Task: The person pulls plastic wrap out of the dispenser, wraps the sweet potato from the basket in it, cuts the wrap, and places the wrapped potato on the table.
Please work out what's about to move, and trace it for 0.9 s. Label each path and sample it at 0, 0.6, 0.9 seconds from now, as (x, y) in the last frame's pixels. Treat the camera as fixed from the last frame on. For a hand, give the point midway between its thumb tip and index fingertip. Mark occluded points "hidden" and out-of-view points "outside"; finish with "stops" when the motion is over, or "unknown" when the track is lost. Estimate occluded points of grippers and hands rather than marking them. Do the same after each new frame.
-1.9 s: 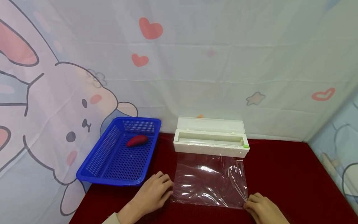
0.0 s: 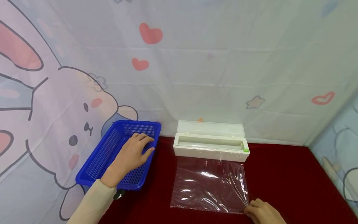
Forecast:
left hand: (154, 143) (151, 135) (150, 132)

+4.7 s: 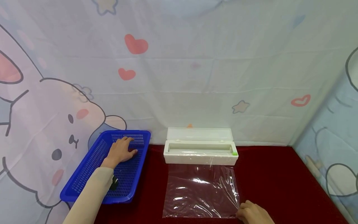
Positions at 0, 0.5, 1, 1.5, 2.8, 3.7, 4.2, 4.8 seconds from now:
left hand: (137, 142) (136, 145) (136, 147) (135, 149) (132, 152) (131, 148) (132, 147) (134, 144)

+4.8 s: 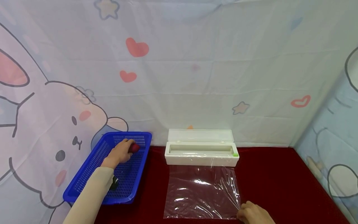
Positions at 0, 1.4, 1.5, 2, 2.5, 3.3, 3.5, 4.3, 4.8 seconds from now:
purple-red sweet potato: (130, 148) (134, 144) (134, 143) (135, 142) (138, 143) (147, 144) (150, 146) (157, 149) (161, 150)
left hand: (136, 146) (138, 140) (138, 140) (140, 140) (143, 140) (150, 142) (152, 142) (159, 145) (163, 147)

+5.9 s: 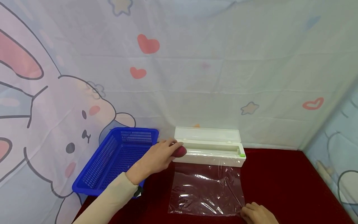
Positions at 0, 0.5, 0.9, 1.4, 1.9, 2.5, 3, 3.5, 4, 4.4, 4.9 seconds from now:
purple-red sweet potato: (177, 152) (182, 152) (185, 153) (190, 153) (194, 156) (200, 159) (202, 162) (204, 164) (204, 166) (205, 169) (206, 171)
left hand: (178, 148) (183, 148) (186, 149) (189, 149) (194, 153) (199, 156) (202, 158) (203, 160) (204, 162) (205, 165) (205, 167)

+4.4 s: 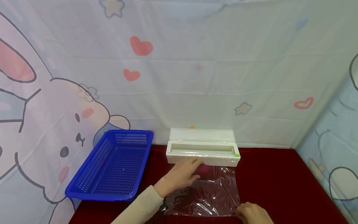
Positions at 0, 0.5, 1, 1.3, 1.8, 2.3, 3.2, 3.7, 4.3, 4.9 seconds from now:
purple-red sweet potato: (200, 169) (201, 171) (202, 174) (202, 175) (202, 176) (202, 178) (203, 181) stops
left hand: (200, 165) (201, 167) (202, 169) (201, 170) (202, 172) (202, 174) (203, 176) stops

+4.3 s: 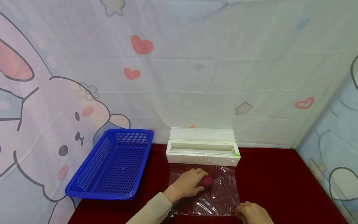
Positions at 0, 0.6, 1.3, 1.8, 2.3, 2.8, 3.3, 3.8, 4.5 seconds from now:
left hand: (203, 177) (203, 177) (203, 176) (201, 175) (199, 174) (196, 174) (193, 174) (186, 177) (178, 189)

